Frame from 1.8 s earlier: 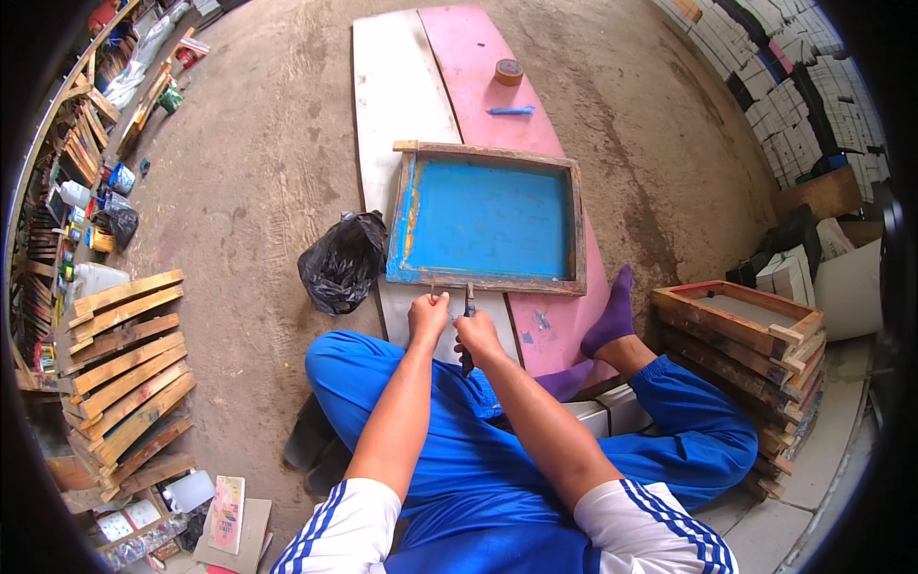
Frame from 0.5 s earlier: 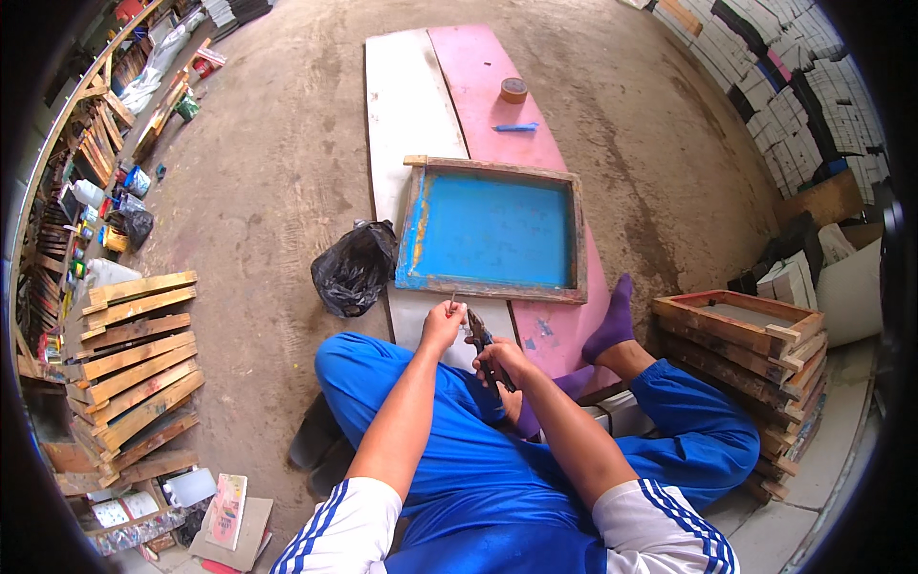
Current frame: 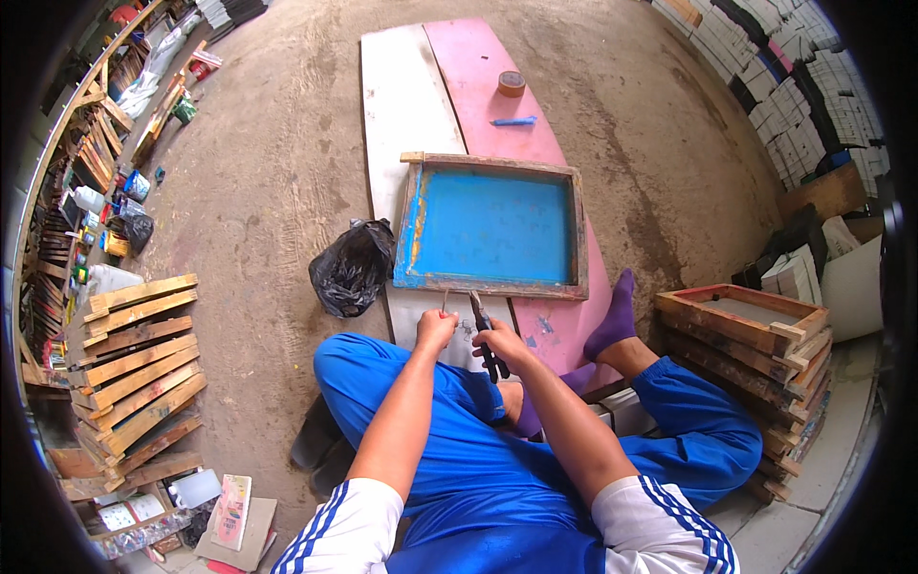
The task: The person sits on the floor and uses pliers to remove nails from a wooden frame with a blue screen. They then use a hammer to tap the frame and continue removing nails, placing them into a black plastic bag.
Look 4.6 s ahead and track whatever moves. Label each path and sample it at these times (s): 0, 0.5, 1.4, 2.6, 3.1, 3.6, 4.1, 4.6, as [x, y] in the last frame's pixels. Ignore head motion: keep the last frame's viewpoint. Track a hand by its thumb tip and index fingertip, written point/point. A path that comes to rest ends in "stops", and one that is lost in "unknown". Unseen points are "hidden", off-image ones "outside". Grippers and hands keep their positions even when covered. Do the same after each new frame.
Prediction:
black-handled pliers: [486, 331] [479, 325] [486, 338] [472, 325] [471, 324] [481, 341] [473, 321] [467, 319]
thin screwdriver: [443, 309] [444, 306] [442, 304] [436, 299] [433, 299] [441, 302] [437, 309] [424, 295]
left hand: [456, 311]/[451, 325] [457, 303]/[452, 323] [457, 298]/[456, 310] [447, 294]/[450, 319] [442, 294]/[447, 312] [456, 301]/[455, 309] [449, 307]/[447, 323] [437, 292]/[441, 305]
right hand: [474, 338]/[476, 332] [465, 325]/[469, 323] [480, 344]/[470, 329] [459, 327]/[463, 322] [463, 331]/[455, 315] [476, 351]/[466, 342] [460, 323]/[462, 325] [452, 318]/[457, 320]

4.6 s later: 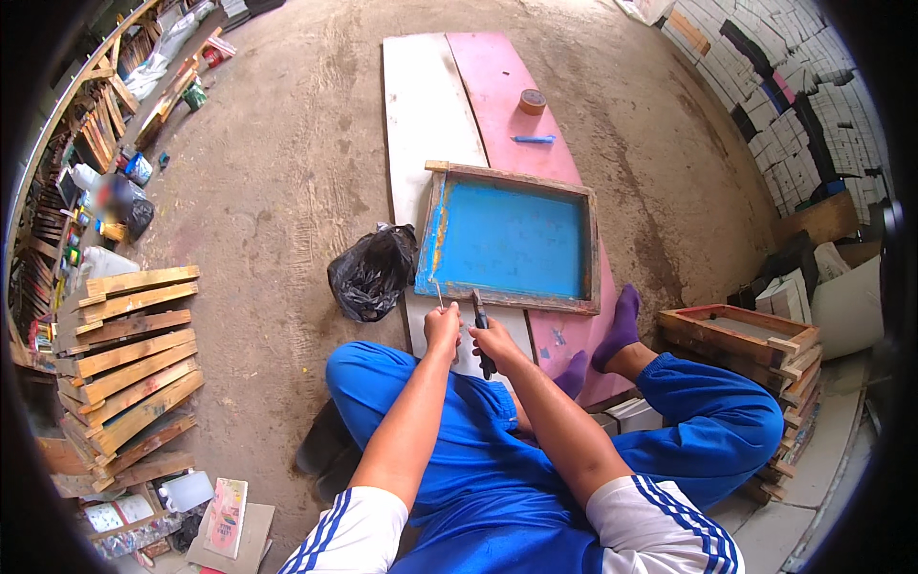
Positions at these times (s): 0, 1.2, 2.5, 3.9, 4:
black-handled pliers: [482, 329] [488, 348] [468, 333] stops
thin screwdriver: [440, 303] [441, 316] [428, 310] [430, 319] [431, 320]
left hand: [454, 301]/[456, 314] [452, 315]/[451, 324] [442, 307]/[430, 294] [440, 312]/[444, 334] [440, 312]/[445, 335]
right hand: [468, 327]/[471, 329] [482, 356]/[478, 354] [455, 337]/[461, 334] stops

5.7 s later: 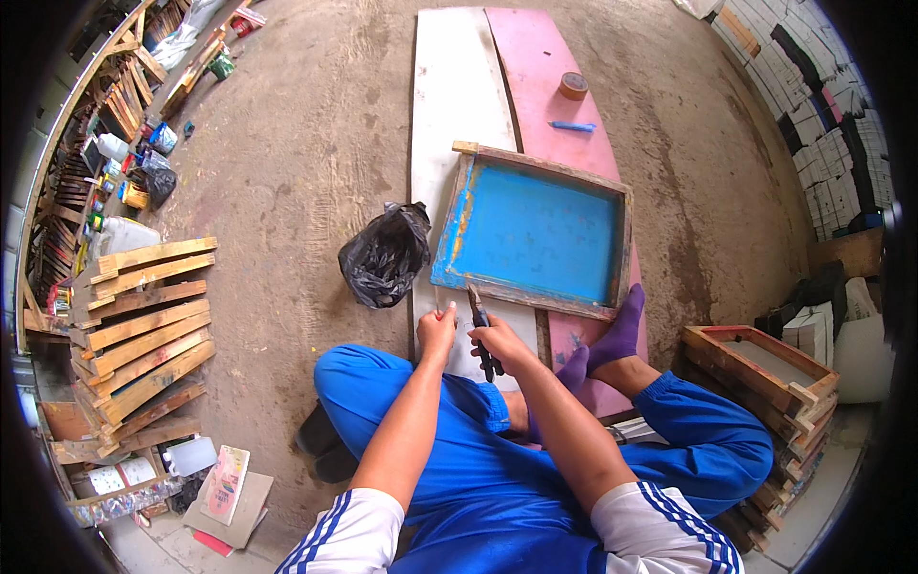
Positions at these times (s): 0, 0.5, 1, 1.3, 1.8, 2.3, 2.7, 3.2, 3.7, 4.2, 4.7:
black-handled pliers: [482, 327] [476, 323] [482, 349] [486, 350] [477, 322] [461, 318] [470, 319] [488, 352] [469, 321] stops
thin screwdriver: [438, 309] [438, 304] [443, 306] [443, 305] [439, 308] [418, 305] [421, 304] [439, 310] [413, 307] stops
left hand: [453, 303]/[452, 325] [451, 297]/[453, 318] [458, 303]/[458, 315] [457, 301]/[458, 315] [452, 304]/[453, 323] [429, 293]/[436, 311] [433, 295]/[441, 310] [458, 309]/[459, 318] [426, 298]/[432, 311] stops
right hand: [469, 333]/[473, 329] [466, 334]/[468, 325] [477, 359]/[473, 347] [480, 359]/[478, 349] [465, 328]/[468, 322] [445, 317]/[452, 314] [461, 335]/[461, 314] [482, 361]/[480, 347] [455, 328]/[460, 322] [450, 331]/[466, 313] [452, 335]/[455, 318]

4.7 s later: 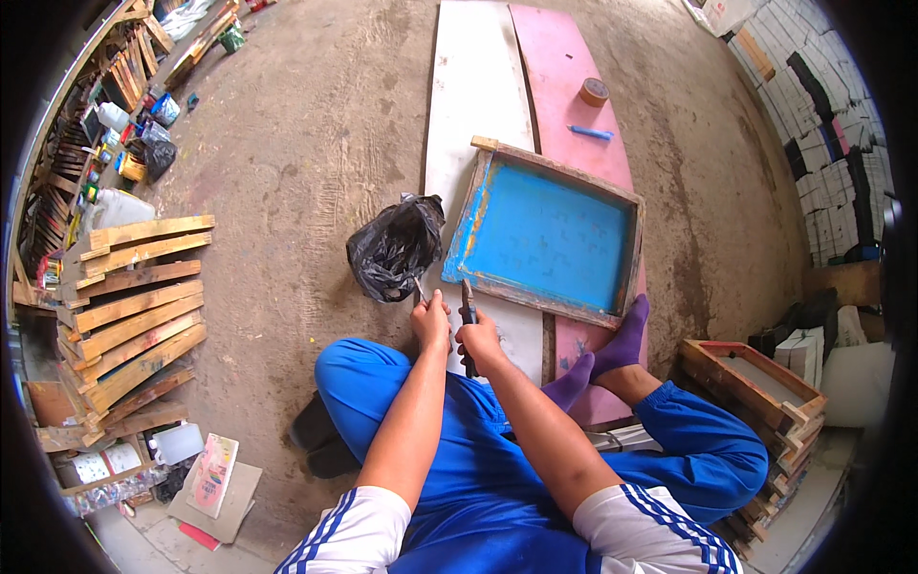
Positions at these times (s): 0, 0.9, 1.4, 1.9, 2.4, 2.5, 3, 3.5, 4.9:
black-handled pliers: [469, 320] [481, 318] [487, 309] [480, 310] [478, 304] [480, 306] [480, 313] [474, 310] [486, 323]
thin screwdriver: [422, 298] [443, 311] [441, 306] [431, 303] [424, 303] [423, 304] [427, 300] stops
left hand: [436, 289]/[442, 306] [459, 304]/[459, 323] [455, 299]/[458, 319] [445, 295]/[449, 311] [441, 297]/[445, 310] [441, 296]/[445, 309] [443, 294]/[448, 306] [446, 292]/[449, 304] [445, 299]/[449, 309]
right hand: [456, 334]/[459, 316] [472, 326]/[470, 319] [483, 312]/[476, 312] [484, 322]/[483, 311] [487, 321]/[489, 306] [488, 323]/[490, 305] [468, 320]/[473, 319] [471, 324]/[481, 315] [485, 332]/[477, 327]

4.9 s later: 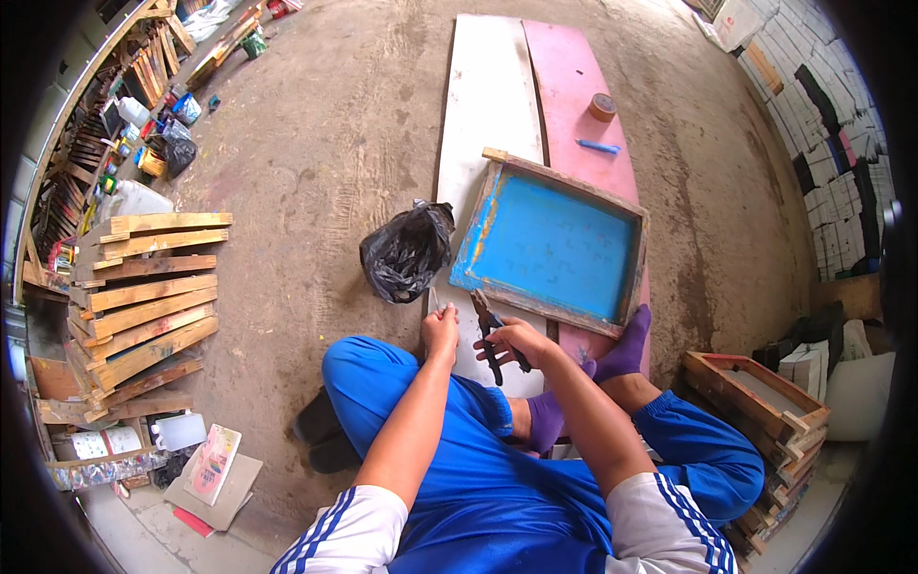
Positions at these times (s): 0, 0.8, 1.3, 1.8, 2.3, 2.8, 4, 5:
black-handled pliers: [491, 329] [485, 309] [482, 306] [488, 325] [526, 338] [469, 339] [442, 318] [422, 327]
thin screwdriver: [438, 307] [433, 300] [428, 302] [437, 306] [461, 317] [448, 306] [428, 288] [417, 293]
left hand: [452, 305]/[456, 315] [447, 297]/[449, 299] [444, 297]/[450, 302] [457, 300]/[463, 305] [487, 325]/[480, 326] [458, 297]/[468, 307] [445, 281]/[449, 300] [434, 289]/[433, 311]
right hand: [489, 336]/[481, 332] [485, 322]/[489, 316] [489, 318]/[493, 310] [501, 337]/[503, 326] [523, 356]/[528, 341] [475, 339]/[482, 313] [489, 359]/[494, 348] [495, 356]/[507, 339]

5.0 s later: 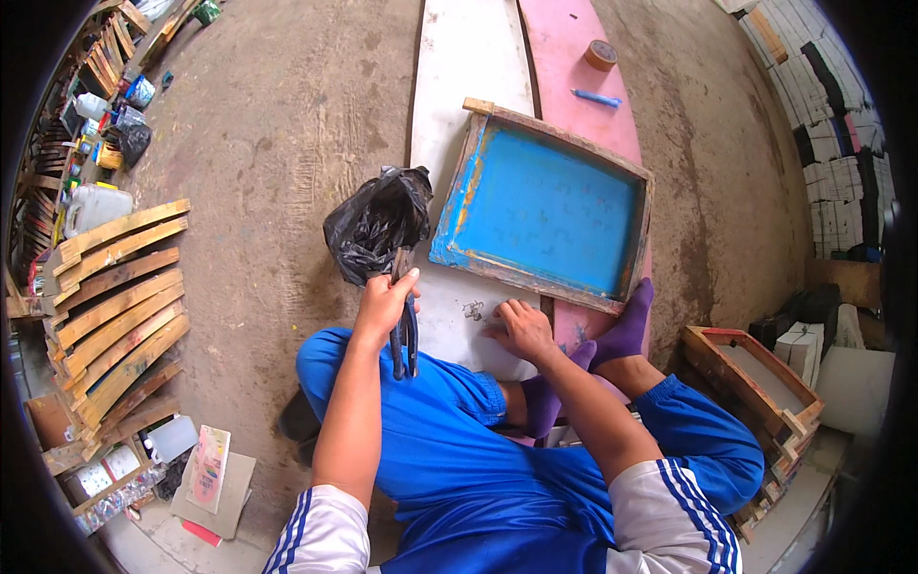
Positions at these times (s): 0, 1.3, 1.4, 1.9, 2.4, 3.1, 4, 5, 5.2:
black-handled pliers: [403, 311] [410, 300] [405, 300] [394, 304] [399, 301] [417, 304] [425, 303] [425, 301] [421, 295]
thin screwdriver: [394, 273] [399, 263] [395, 263] [370, 272] [378, 267] [406, 268] [416, 265] [416, 266] [408, 260]
bunch of small nails: [472, 310] [473, 303] [472, 302] [481, 298] [400, 229] hidden hidden hidden hidden
left hand: [415, 268]/[414, 291] [419, 259]/[417, 281] [415, 260]/[414, 281] [389, 261]/[397, 281] [392, 259]/[398, 279] [423, 260]/[423, 287] [434, 260]/[433, 287] [434, 261]/[432, 288] [425, 252]/[426, 280]
right hand: [485, 332]/[497, 314] [470, 308]/[474, 303] [471, 307]/[476, 303] [470, 296]/[479, 299] [394, 224]/[401, 231] [470, 314]/[471, 287] [467, 333]/[475, 298] [473, 298]/[476, 295] [460, 270]/[469, 278]

